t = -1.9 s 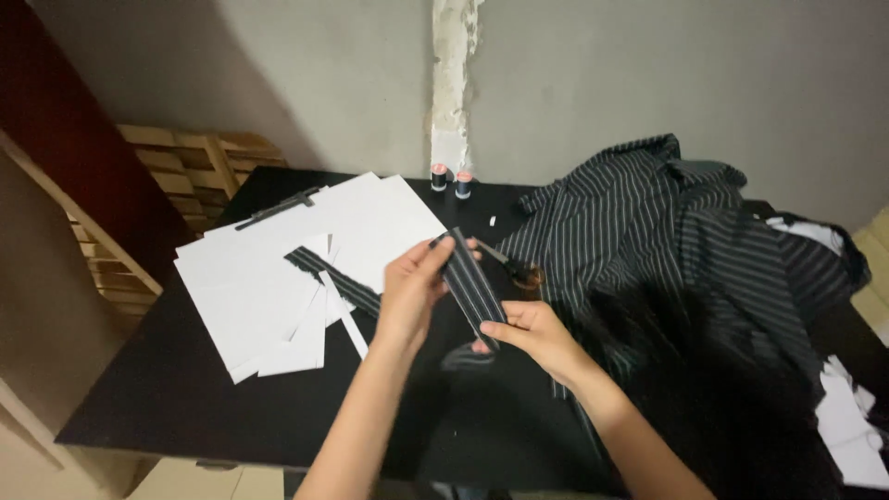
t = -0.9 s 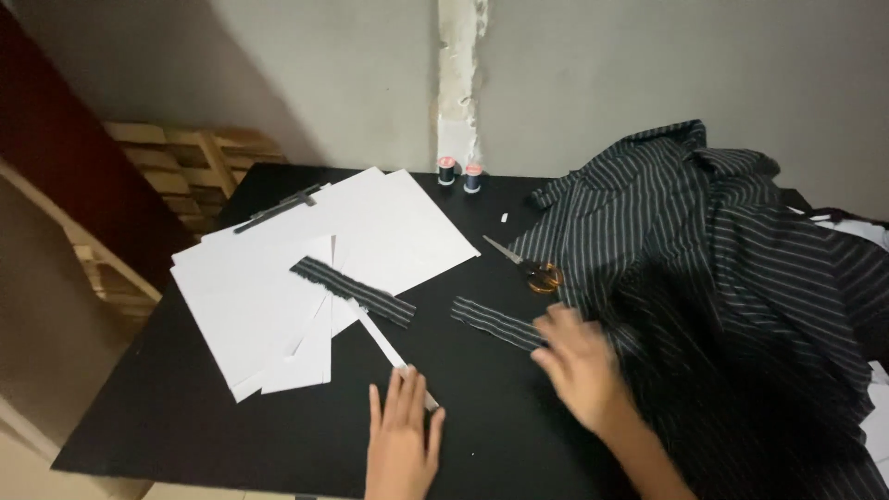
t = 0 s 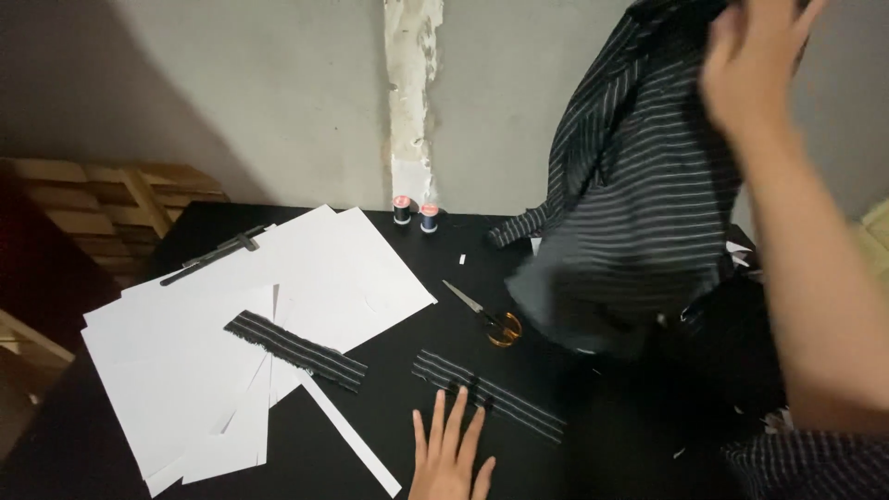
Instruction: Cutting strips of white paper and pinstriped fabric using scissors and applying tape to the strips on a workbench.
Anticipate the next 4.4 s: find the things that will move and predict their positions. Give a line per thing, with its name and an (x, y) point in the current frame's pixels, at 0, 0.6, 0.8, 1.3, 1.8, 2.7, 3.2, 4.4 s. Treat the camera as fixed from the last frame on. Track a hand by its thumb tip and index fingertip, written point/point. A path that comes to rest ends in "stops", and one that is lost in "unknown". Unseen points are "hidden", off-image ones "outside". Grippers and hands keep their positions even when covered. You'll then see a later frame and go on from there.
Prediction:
pinstriped shirt: (618, 284) (594, 269) (593, 266) (617, 166) (589, 211) (592, 225) stops
roll of white tape: hidden hidden hidden (591, 310) (591, 310) (598, 358) (545, 460) (517, 473)
left hand: (496, 455)/(483, 405) (484, 442)/(483, 405) (475, 439)/(480, 407) (479, 424)/(480, 402) (474, 423)/(475, 397) (475, 464)/(486, 433) (477, 471)/(484, 431) (464, 463)/(464, 429)

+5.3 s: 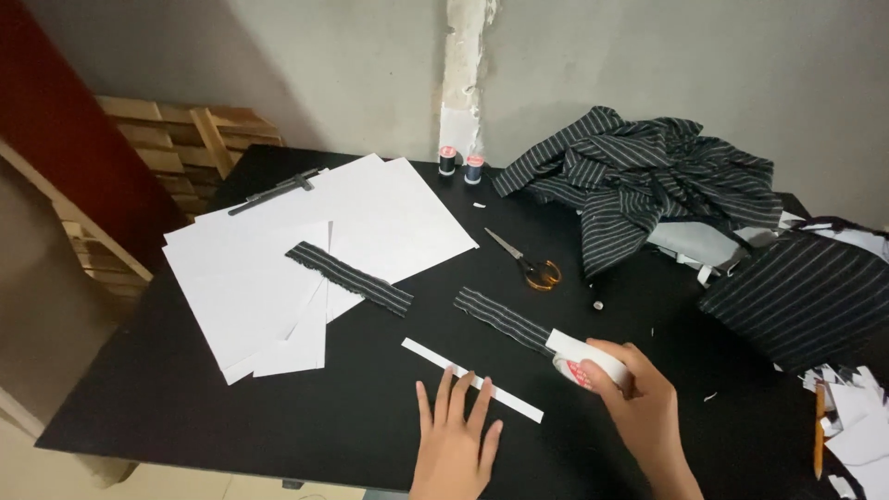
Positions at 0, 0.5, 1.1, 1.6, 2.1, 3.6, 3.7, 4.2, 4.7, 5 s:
roll of white tape: (586, 362) (551, 381) (509, 338) (571, 358) (513, 276) (572, 356) (575, 352) (493, 269) (502, 305) (524, 309)
left hand: (498, 419)/(491, 383) (515, 377)/(517, 376) (422, 317)/(424, 315) (414, 327)/(415, 326) (397, 328)/(389, 311) (390, 319)/(395, 315) (397, 320)/(401, 314) (346, 310)/(345, 305) (487, 314)/(485, 290) (503, 327)/(503, 307)
right hand: (585, 368)/(585, 346) (529, 394)/(526, 362) (510, 350)/(511, 320) (554, 368)/(549, 335) (524, 303)/(521, 298) (554, 347)/(543, 330) (558, 354)/(547, 331) (514, 288)/(508, 284) (522, 301)/(509, 307) (537, 297)/(536, 314)

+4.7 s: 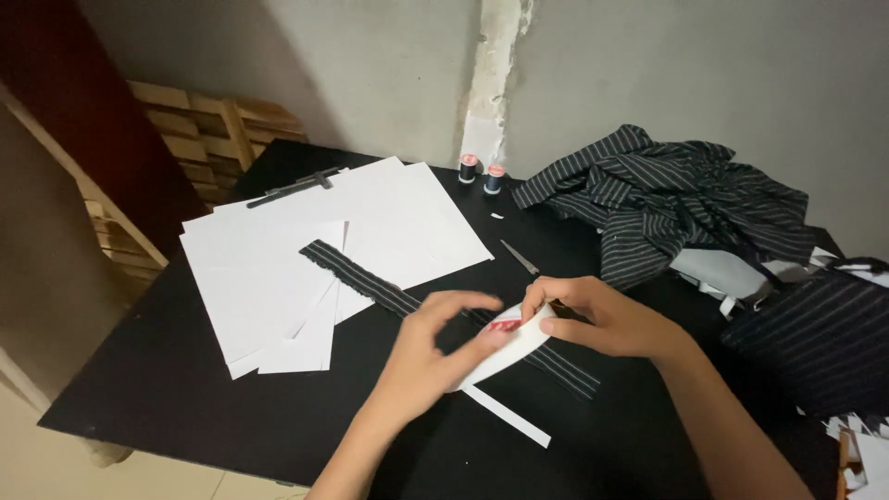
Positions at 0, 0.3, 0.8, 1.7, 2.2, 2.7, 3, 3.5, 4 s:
roll of white tape: (517, 326) (540, 332) (563, 313) (538, 297) (519, 317) stops
orange-handled scissors: (532, 269) (532, 269) (532, 269) (532, 269) (554, 267) (585, 277) (585, 386) (507, 416) (506, 398)
left hand: (501, 336)/(500, 309) (517, 351)/(517, 327) (499, 367)/(500, 371) (480, 310)/(482, 310) (461, 332)/(455, 326) (457, 333)/(454, 326) (462, 356)/(460, 352) (458, 380)/(458, 380) (458, 380)/(460, 378)
right hand: (539, 324)/(523, 328) (555, 321)/(551, 337) (574, 297)/(576, 317) (559, 274)/(541, 281) (559, 294)/(561, 296) (583, 306)/(585, 310) (623, 408)/(581, 439) (525, 406)/(535, 479) (516, 402)/(531, 459)

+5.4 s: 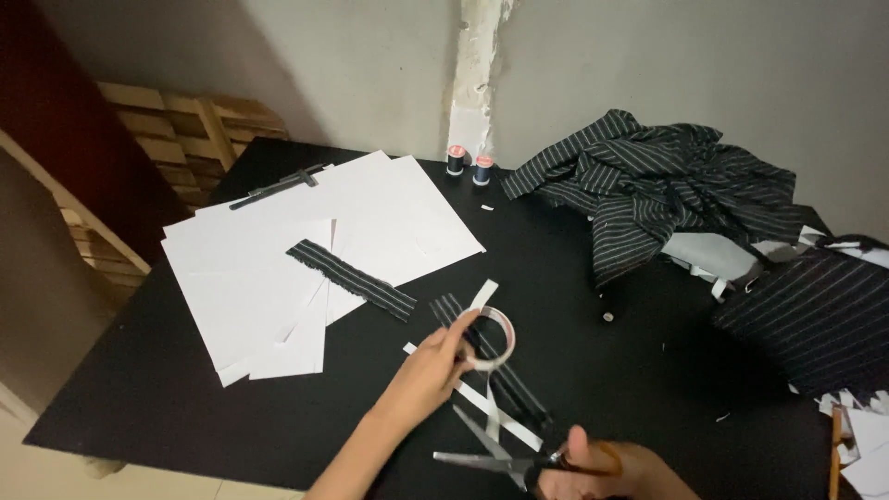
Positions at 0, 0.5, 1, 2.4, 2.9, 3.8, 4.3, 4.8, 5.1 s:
pinstriped fabric strip: (496, 368) (558, 296) (535, 322) stops
roll of white tape: (486, 337) (552, 251) (565, 254) (551, 252) stops
orange-handled scissors: hidden (668, 349) (617, 285) (612, 343) (561, 300) (529, 339) stops
piece of white tape: (483, 294) (554, 209) (570, 205) hidden (486, 263) (482, 269) (481, 276) stops
left hand: (468, 367)/(478, 315) (550, 262)/(548, 222) (564, 262)/(559, 218) (238, 481)/(214, 415) (465, 278)/(465, 269) (482, 272)/(470, 280) stops

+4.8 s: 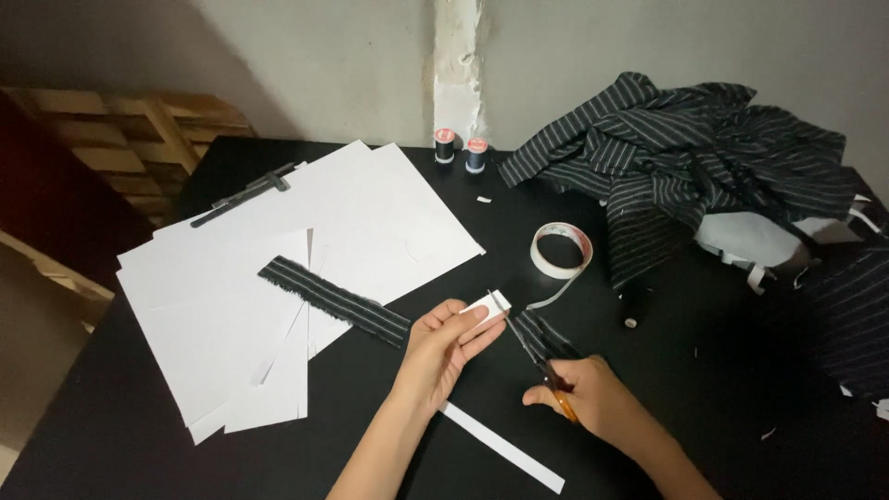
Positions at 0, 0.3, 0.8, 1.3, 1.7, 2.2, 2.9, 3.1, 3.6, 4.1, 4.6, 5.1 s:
narrow white paper strip: (488, 437) (488, 437) (488, 437) (488, 437) (488, 437) (488, 437) (488, 437) (488, 437) (550, 442) (575, 445) stops
orange-handled scissors: (539, 361) (542, 363) (544, 368) (534, 367) (540, 352) (567, 307) stops
piece of white tape: (482, 311) (484, 311) (478, 315) (436, 281) (438, 283) (444, 284) (458, 290) (422, 351) outside outside stops
tiny snippet of white tape: hidden hidden (499, 306) (488, 311) (485, 324) (470, 319) (552, 349) (528, 370) (500, 422) (474, 469) (471, 460) (467, 464)
left hand: (483, 310)/(470, 318) (484, 309)/(475, 316) (479, 311)/(471, 317) (473, 318)/(429, 283) (473, 315)/(430, 289) (457, 309)/(439, 290) (501, 334)/(458, 308) (429, 361)/(398, 342) outside/(323, 489) outside/(467, 477) stops
right hand: (522, 401)/(572, 398) (526, 398)/(552, 416) (523, 402)/(569, 395) (519, 408)/(564, 407) (523, 394)/(574, 391) (590, 342)/(600, 319) (555, 353)/(549, 354) (525, 431)/(521, 389) (616, 440)/(595, 411) (482, 453)/(485, 465) (477, 447)/(479, 457) (467, 455)/(479, 461)

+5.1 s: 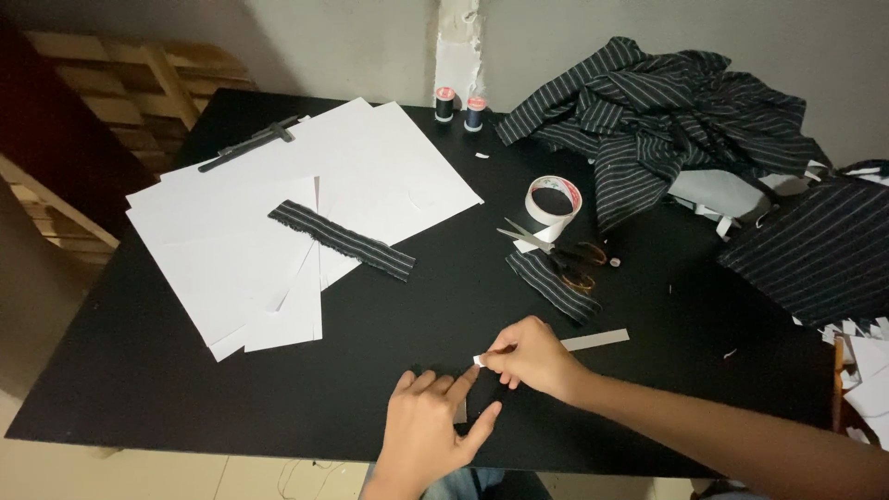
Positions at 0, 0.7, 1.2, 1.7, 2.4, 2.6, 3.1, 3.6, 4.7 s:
narrow white paper strip: (567, 343) (570, 343) (567, 333) (546, 345) stops
orange-handled scissors: (556, 251) (556, 251) (556, 251) (556, 251) (556, 251) (556, 251) (556, 251) (556, 253) (583, 232)
piece of white tape: (460, 411) (462, 412) (461, 410) (460, 410) (463, 407) (458, 396) (482, 349) (435, 353) (480, 225)
pinstriped cap with white lining: (813, 250) (813, 250) (813, 250) (851, 238) (736, 245) (715, 268) (755, 261) stops
left hand: (496, 405)/(475, 371) (495, 404)/(477, 373) (493, 405)/(477, 369) (485, 403)/(469, 356) (485, 404)/(471, 363) (474, 396)/(460, 347) (463, 369)/(460, 318) (445, 347)/(446, 349) (478, 234)/(471, 228)
right hand: (476, 360)/(486, 367) (472, 363)/(491, 366) (482, 352)/(517, 359) (882, 208)/outside (793, 152)/(809, 154) (773, 163)/(810, 151) (664, 344)/(647, 325) (593, 276)/(589, 254) (578, 262)/(590, 242)

